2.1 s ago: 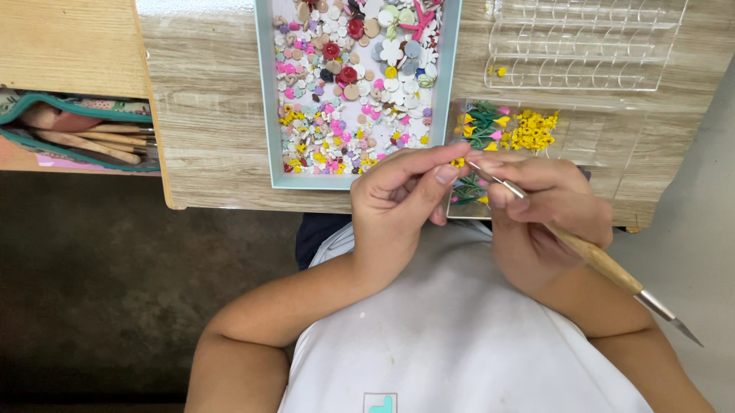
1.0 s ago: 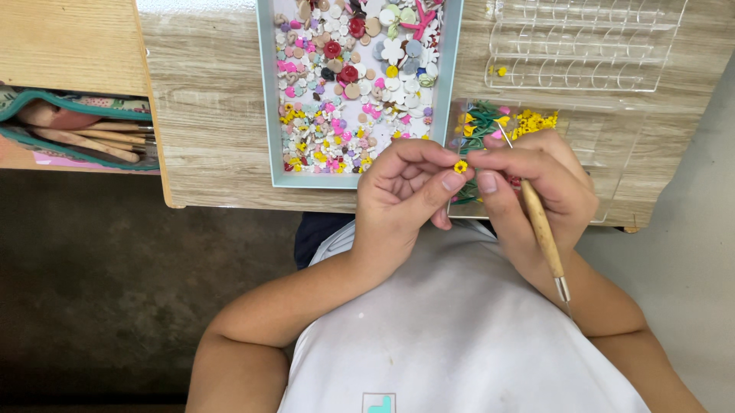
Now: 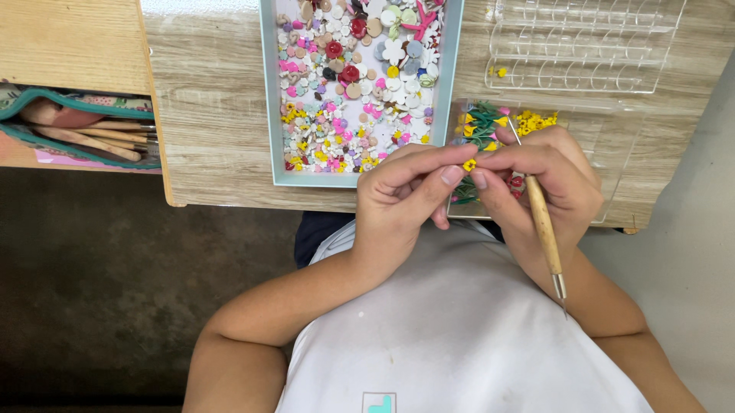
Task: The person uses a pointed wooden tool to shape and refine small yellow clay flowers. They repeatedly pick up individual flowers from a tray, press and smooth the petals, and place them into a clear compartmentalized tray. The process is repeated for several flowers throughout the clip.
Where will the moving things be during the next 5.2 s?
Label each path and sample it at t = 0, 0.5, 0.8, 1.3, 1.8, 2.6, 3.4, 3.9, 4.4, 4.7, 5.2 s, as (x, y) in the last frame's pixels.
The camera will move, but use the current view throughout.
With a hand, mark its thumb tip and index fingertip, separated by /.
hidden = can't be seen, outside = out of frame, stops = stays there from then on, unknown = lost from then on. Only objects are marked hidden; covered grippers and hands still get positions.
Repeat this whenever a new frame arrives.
pointed wooden sculpting tool: (543, 224) (543, 223) (541, 222) (641, 210) (665, 221) (542, 197) (547, 211) (543, 214) (580, 209) (561, 205) (553, 211)
small yellow clay flower: hidden hidden hidden hidden hidden hidden (442, 143) (445, 146) (524, 140) hidden hidden
left hand: (455, 172)/(467, 152) (452, 171)/(470, 147) (459, 174)/(474, 152) (509, 153)/(530, 144) (527, 142)/(549, 128) (391, 135)/(399, 135) (430, 140)/(452, 143) (432, 141)/(453, 142) (460, 168)/(472, 138) (407, 154)/(410, 149) (407, 154)/(412, 152)
right hand: (476, 163)/(487, 161) (471, 165)/(486, 163) (470, 171)/(484, 167) (603, 141)/(600, 146) (629, 150)/(624, 152) (481, 152)/(476, 141) (487, 165)/(475, 157) (478, 174)/(473, 155) (518, 148)/(531, 128) (532, 156)/(537, 140) (515, 160)/(512, 140)

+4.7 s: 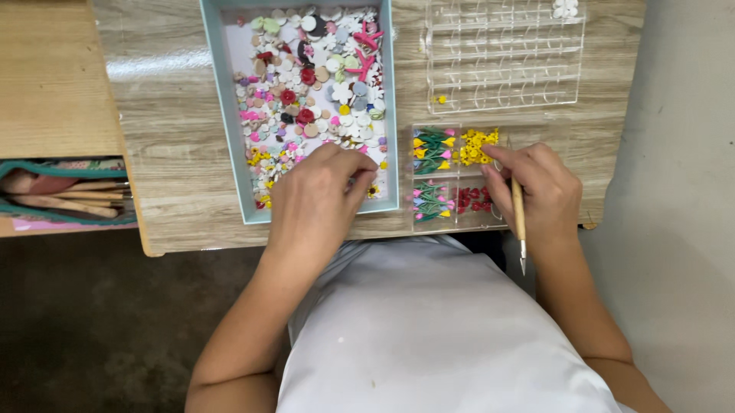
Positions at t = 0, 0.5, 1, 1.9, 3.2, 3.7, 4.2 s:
pointed wooden sculpting tool: (518, 209) (510, 216) (504, 220) (492, 230) (491, 230) (494, 234) (551, 214)
small yellow clay flower: hidden hidden hidden (410, 173) (417, 178) (422, 187) (492, 155)
left hand: (368, 177)/(370, 172) (371, 176)/(375, 174) (381, 180)/(381, 178) (400, 171)/(416, 168) (405, 176)/(427, 169) (410, 185)/(429, 178) (398, 184)/(423, 168)
right hand: (486, 165)/(487, 151) (469, 171)/(464, 154) (463, 176)/(456, 164) (422, 192)/(425, 167) (419, 188)/(425, 164) (424, 190)/(428, 172) (491, 157)/(498, 144)

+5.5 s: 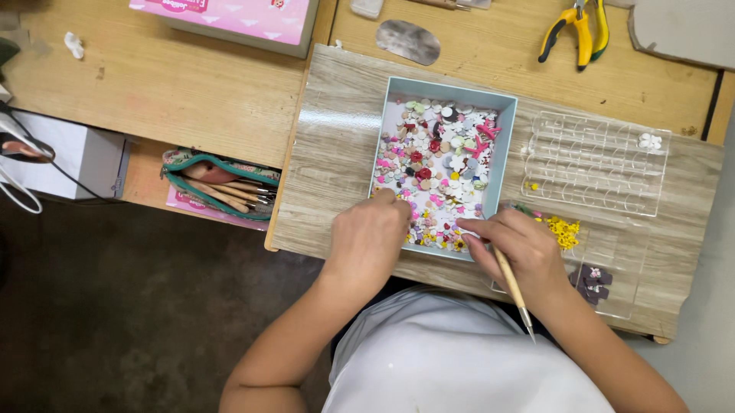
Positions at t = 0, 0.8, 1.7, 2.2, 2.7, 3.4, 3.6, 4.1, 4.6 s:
pointed wooden sculpting tool: (508, 275) (512, 282) (526, 280) (527, 277) (508, 270) (536, 271) (528, 289) (524, 294) (562, 279)
left hand: (399, 223)/(400, 227) (400, 212)/(405, 221) (436, 214)/(449, 213) (394, 194)/(402, 187) (401, 219)/(408, 214) (451, 222)/(455, 231) (450, 220)/(454, 227) (460, 227)/(457, 227) (480, 222)/(478, 225)
right hand: (468, 233)/(461, 226) (466, 240)/(458, 235) (475, 237)/(469, 231) (478, 235)/(472, 229) (473, 224)/(470, 222) (499, 227)/(494, 218) (488, 242)/(479, 235) (483, 251)/(478, 245) (511, 232)/(502, 223)

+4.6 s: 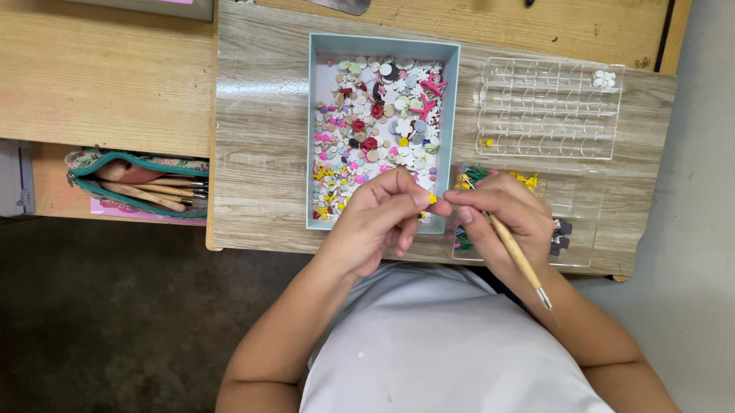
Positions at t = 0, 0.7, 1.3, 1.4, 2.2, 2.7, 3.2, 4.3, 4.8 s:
pointed wooden sculpting tool: (514, 251) (511, 243) (507, 245) (510, 245) (549, 256) (547, 260) (545, 253) (477, 297) (496, 293)
small yellow clay flower: (432, 198) (450, 207) (447, 210) (447, 211) (435, 202) (438, 205) (440, 206) (433, 201) (435, 202)
left hand: (425, 197)/(425, 201) (444, 214)/(444, 193) (445, 216)/(443, 194) (443, 213)/(443, 193) (436, 210)/(437, 187) (435, 215)/(432, 203) (435, 216)/(431, 204) (433, 209)/(429, 203) (433, 210)/(430, 202)
right hand: (459, 205)/(449, 196) (452, 202)/(454, 197) (447, 206)/(449, 198) (446, 210)/(447, 196) (466, 226)/(482, 228) (461, 224)/(484, 231) (463, 223)/(483, 227) (444, 231)/(441, 241) (453, 229)/(438, 243)

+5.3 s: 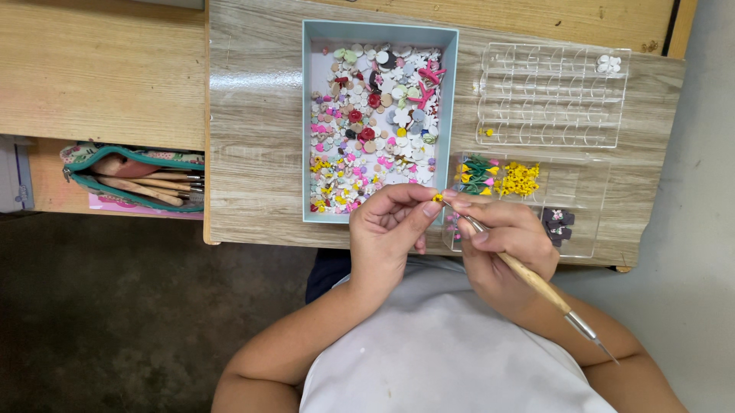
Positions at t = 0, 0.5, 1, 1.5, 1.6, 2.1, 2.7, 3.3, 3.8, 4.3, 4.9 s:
pointed wooden sculpting tool: (531, 278) (501, 296) (518, 269) (528, 253) (528, 253) (501, 243) (580, 230) (528, 241) (469, 252) (409, 249) (446, 233)
left hand: (434, 206)/(430, 197) (433, 207)/(429, 198) (433, 201)/(431, 188) (429, 200)/(429, 183) (430, 199)/(429, 184) (429, 209)/(421, 197) (417, 199)/(419, 198) (404, 239)/(405, 240) (348, 223)/(353, 219) (342, 220)/(344, 217) (366, 224)/(372, 209)
right hand: (454, 226)/(474, 243) (443, 231)/(442, 245) (462, 212)/(454, 222) (465, 212)/(466, 204) (466, 212)/(467, 202) (442, 207)/(439, 197) (548, 185)/(551, 176) (489, 188)/(487, 177) (427, 210)/(423, 211) (378, 221)/(379, 218) (392, 211)/(394, 205)

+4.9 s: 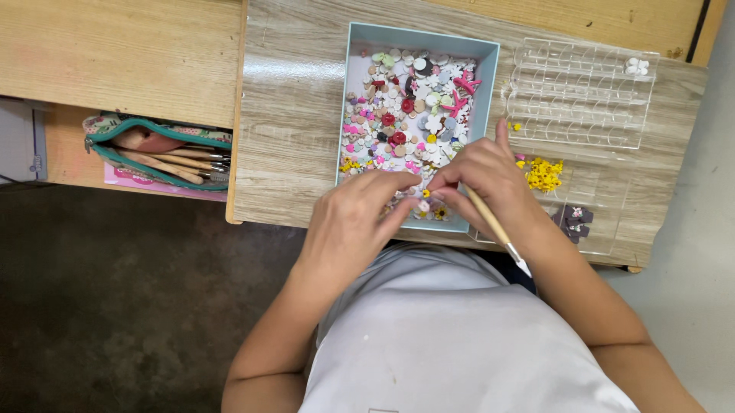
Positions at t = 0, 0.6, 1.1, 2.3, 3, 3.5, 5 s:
pointed wooden sculpting tool: (486, 213) (513, 211) (475, 228) (523, 231) stops
small yellow clay flower: (426, 193) (436, 185) hidden (435, 192) hidden hidden (442, 194)
left hand: (411, 198)/(418, 183) (432, 189)/(436, 179) (397, 176)/(397, 166) (445, 202)/(444, 186) (443, 194)/(450, 189) (444, 196)/(453, 191) (434, 196)/(453, 178)
right hand: (432, 189)/(433, 184) (446, 189)/(451, 183) (432, 190)/(430, 191) (456, 195)/(463, 189) (461, 193)/(467, 186) stops

